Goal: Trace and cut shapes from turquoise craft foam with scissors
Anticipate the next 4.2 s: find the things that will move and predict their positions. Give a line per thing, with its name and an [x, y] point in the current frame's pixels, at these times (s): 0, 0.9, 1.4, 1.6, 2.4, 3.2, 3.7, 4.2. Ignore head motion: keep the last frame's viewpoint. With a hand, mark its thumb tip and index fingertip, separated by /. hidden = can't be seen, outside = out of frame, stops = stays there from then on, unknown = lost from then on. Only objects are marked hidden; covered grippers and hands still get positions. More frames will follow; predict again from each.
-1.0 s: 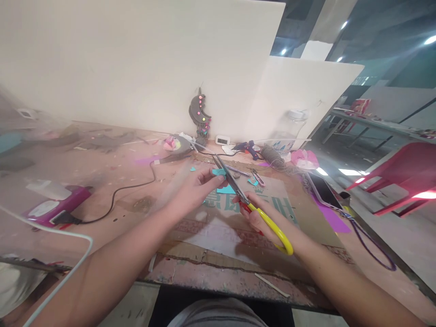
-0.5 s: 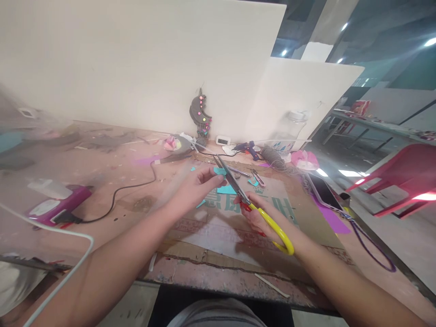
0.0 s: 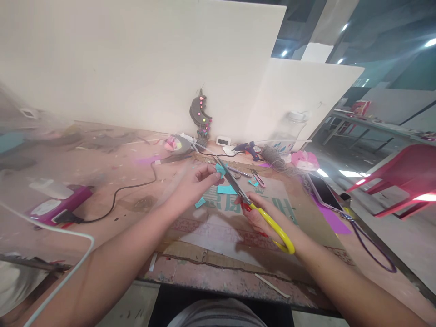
scissors with yellow and red handles: [250, 203] [250, 204] [250, 204] [250, 204] [249, 204] [257, 188] stops
small turquoise foam piece: [220, 170] [219, 170] [219, 171] [218, 171] [217, 173] hidden hidden [197, 178]
left hand: [225, 174]/[217, 182] [218, 171]/[215, 176] [218, 170]/[213, 176] [218, 170]/[213, 176] [217, 170]/[213, 177] [216, 198]/[214, 191] [241, 198]/[244, 196] unknown
right hand: [248, 210]/[237, 206] [245, 213]/[237, 209] [245, 213]/[237, 210] [244, 213]/[238, 210] [241, 213]/[239, 212] [252, 191]/[259, 183] stops

